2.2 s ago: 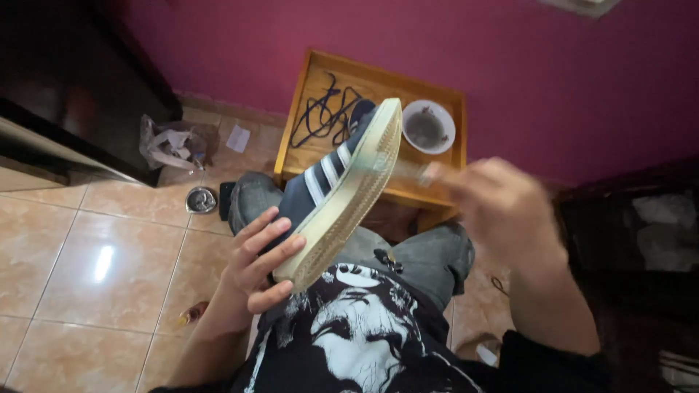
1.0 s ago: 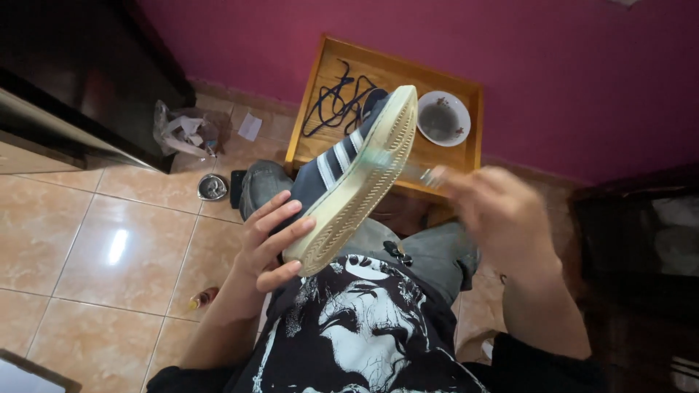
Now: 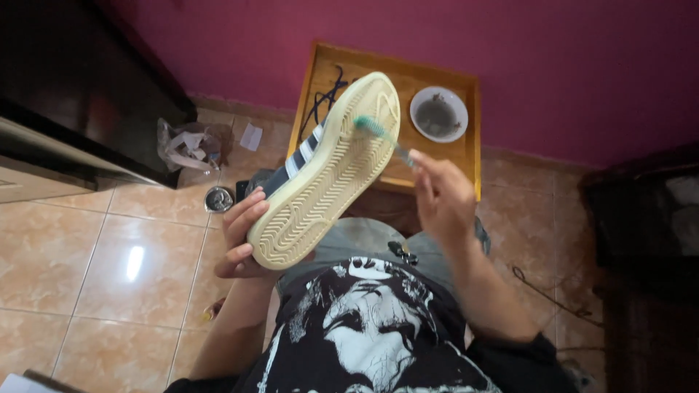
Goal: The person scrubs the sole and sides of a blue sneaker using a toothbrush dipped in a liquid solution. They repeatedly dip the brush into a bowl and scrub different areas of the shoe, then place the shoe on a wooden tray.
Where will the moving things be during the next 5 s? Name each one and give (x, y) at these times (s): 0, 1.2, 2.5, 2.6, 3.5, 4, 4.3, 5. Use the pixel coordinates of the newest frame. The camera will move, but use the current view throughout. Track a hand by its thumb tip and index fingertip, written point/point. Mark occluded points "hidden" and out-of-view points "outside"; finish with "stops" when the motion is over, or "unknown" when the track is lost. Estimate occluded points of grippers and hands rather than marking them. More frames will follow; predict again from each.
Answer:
teal toothbrush: (399, 148) (429, 128) (365, 172) (396, 148) (409, 141) (393, 166) (386, 170) (398, 146)
left hand: (281, 257)/(267, 252) (297, 253)/(260, 246) (316, 253)/(254, 244) (318, 252)/(253, 243) (256, 249)/(244, 246) (298, 253)/(243, 243) (263, 252)/(237, 249) (272, 249)/(241, 250)
right hand: (418, 169)/(405, 156) (442, 150)/(436, 137) (393, 186)/(382, 177) (426, 170)/(418, 172) (426, 167)/(421, 150) (406, 184)/(403, 169) (410, 178)/(411, 170) (420, 165)/(410, 155)

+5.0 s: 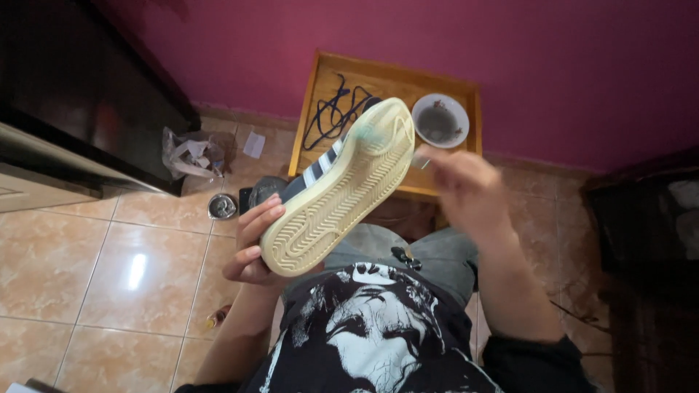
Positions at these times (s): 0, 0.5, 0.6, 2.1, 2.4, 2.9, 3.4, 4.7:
navy sneaker with white stripes and cream sole: (339, 189) (341, 187) (339, 189) (351, 209) (346, 206) (326, 198) (332, 197) (351, 189)
teal toothbrush: (407, 154) (434, 116) (442, 116) (456, 180) (457, 192) (464, 161) (463, 178) (469, 166)
left hand: (287, 256)/(258, 257) (271, 260)/(255, 257) (272, 253)/(254, 249) (306, 281)/(217, 256) (306, 279)/(215, 246) (306, 274)/(198, 252) (312, 266)/(204, 227) (314, 256)/(241, 223)
right hand: (428, 172)/(419, 163) (447, 146)/(442, 133) (457, 144)/(453, 129) (471, 199)/(462, 194) (471, 204)/(464, 193) (482, 181)/(474, 168) (479, 190)/(470, 178) (491, 173)/(479, 163)

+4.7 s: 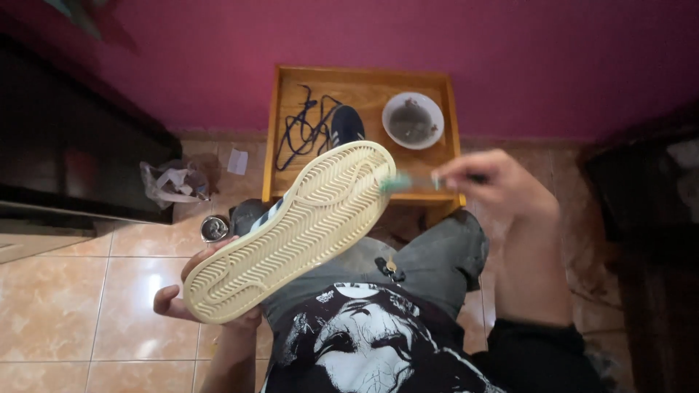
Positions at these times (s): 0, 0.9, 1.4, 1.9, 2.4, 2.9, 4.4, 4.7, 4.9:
navy sneaker with white stripes and cream sole: (295, 231) (317, 173) (320, 152) (326, 123) (324, 124) (324, 123) (267, 108) (257, 114) (242, 117)
teal toothbrush: (426, 182) (435, 135) (410, 121) (404, 104) (388, 115) (393, 120) (366, 94) (367, 107) (374, 114)
left hand: (261, 310)/(176, 291) (298, 255)/(201, 220) (308, 227)/(214, 204) (327, 192)/(235, 177) (328, 185)/(244, 177) (326, 180)/(247, 173) (243, 209)/(182, 191) (222, 211)/(176, 200) (218, 205)/(165, 198)
right hand: (448, 187)/(436, 178) (461, 147)/(446, 134) (437, 134)/(421, 122) (424, 121)/(414, 109) (404, 128)/(400, 120) (408, 137)/(406, 131) (398, 105)/(388, 101) (394, 117)/(389, 109) (403, 121)/(399, 113)

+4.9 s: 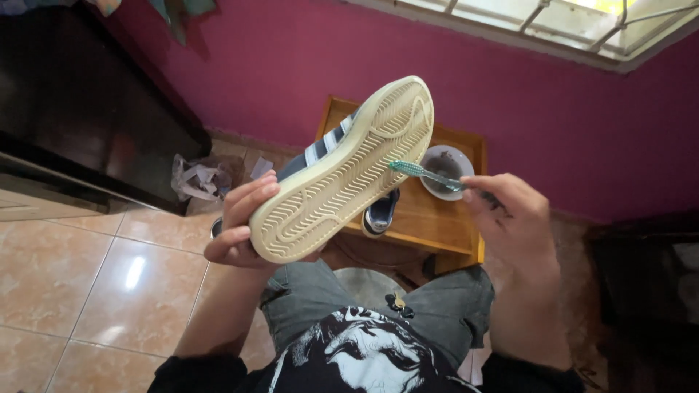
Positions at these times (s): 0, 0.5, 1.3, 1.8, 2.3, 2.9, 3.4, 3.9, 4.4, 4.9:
navy sneaker with white stripes and cream sole: (344, 171) (358, 176) (381, 171) (398, 181) (403, 194) (360, 207) (329, 213) (355, 221) (393, 211) (415, 200)
teal toothbrush: (439, 179) (454, 151) (407, 203) (422, 199) (436, 200) (474, 220) (486, 216) (421, 219) (451, 220) (455, 214)
left hand: (305, 245)/(261, 229) (328, 257)/(255, 216) (374, 240)/(299, 209) (386, 240)/(331, 202) (382, 259)/(325, 210) (343, 275)/(254, 249) (306, 290)/(232, 286) (295, 308)/(265, 302) (313, 311)/(300, 294) (343, 291)/(323, 277)
right hand: (464, 191)/(463, 184) (489, 161)/(486, 158) (439, 206)/(431, 198) (453, 201)/(450, 196) (468, 211)/(461, 207) (475, 239)/(467, 233) (485, 240)/(477, 231) (437, 241)/(439, 224) (471, 236)/(466, 223) (471, 237)/(466, 223)

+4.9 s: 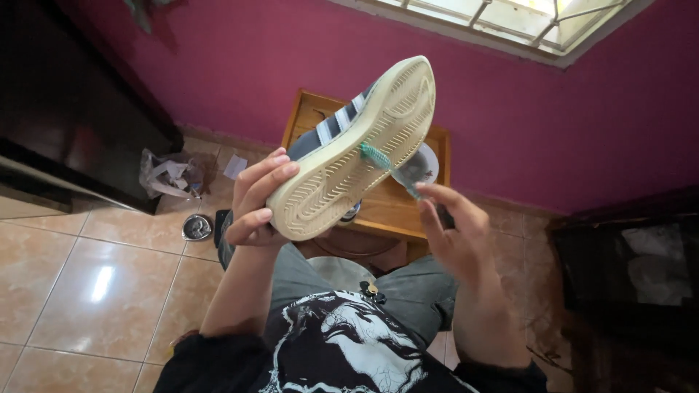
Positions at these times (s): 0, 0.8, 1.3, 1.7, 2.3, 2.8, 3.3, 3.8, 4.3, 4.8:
navy sneaker with white stripes and cream sole: (352, 151) (320, 178) (311, 182) (325, 192) (296, 206) (344, 248) (354, 245) (354, 236) (363, 231) (390, 230)
teal toothbrush: (402, 179) (388, 236) (373, 251) (386, 247) (391, 249) (434, 241) (439, 235) (436, 225) (433, 230) (469, 233)
left hand: (287, 236)/(267, 223) (301, 246)/(223, 230) (305, 246)/(215, 235) (311, 265)/(221, 244) (288, 251)/(214, 248) (315, 327)/(244, 292) (329, 307)/(244, 279) (323, 313)/(248, 238) (214, 309)/(238, 213) (168, 285)/(241, 209)
right hand: (417, 200)/(412, 186) (398, 261)/(393, 251) (384, 261)/(368, 269) (402, 261)/(374, 264) (376, 264)/(371, 273) (428, 252)/(403, 243) (443, 256)/(410, 229) (426, 246)/(402, 215) (422, 242)/(408, 217) (444, 247)/(436, 215)

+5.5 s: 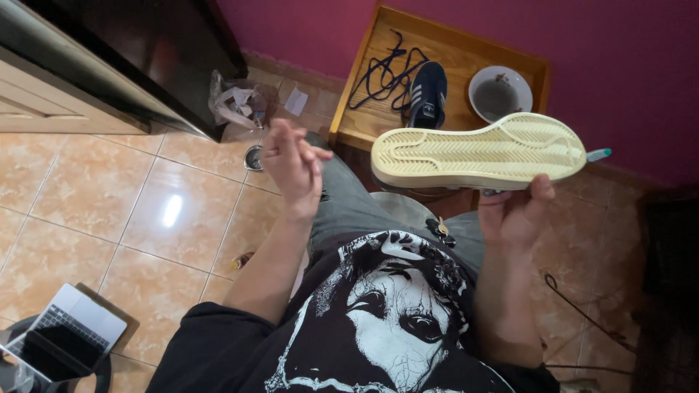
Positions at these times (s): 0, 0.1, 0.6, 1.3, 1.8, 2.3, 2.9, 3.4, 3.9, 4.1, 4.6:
navy sneaker with white stripes and cream sole: (477, 154) (474, 155) (473, 155) (455, 152) (411, 165) (414, 197) (452, 73) (419, 100) (392, 96) (367, 90) (379, 93)
teal toothbrush: (590, 157) (586, 156) (595, 160) (558, 57) (431, 19) (400, 63) outside (545, 80) (567, 41) (548, 61) (443, 84)
left hand: (275, 125)/(297, 134) (303, 117)/(295, 117) (388, 213)/(374, 123) (350, 167)/(399, 142) (351, 158)/(395, 159) (364, 254)/(344, 105) (361, 122)/(372, 115) (390, 210)/(306, 147) (361, 233)/(288, 170) (307, 191)/(274, 172) (314, 187)/(305, 180)
right hand: (550, 165)/(540, 137) (543, 170)/(534, 143) (547, 179)/(521, 158) (493, 165)/(493, 101) (468, 151)/(397, 77) (447, 173)/(424, 129) (529, 25)/outside (496, 93)/(472, 62) (563, 93)/(501, 96) (585, 81)/(519, 96) (465, 97)/(464, 109)

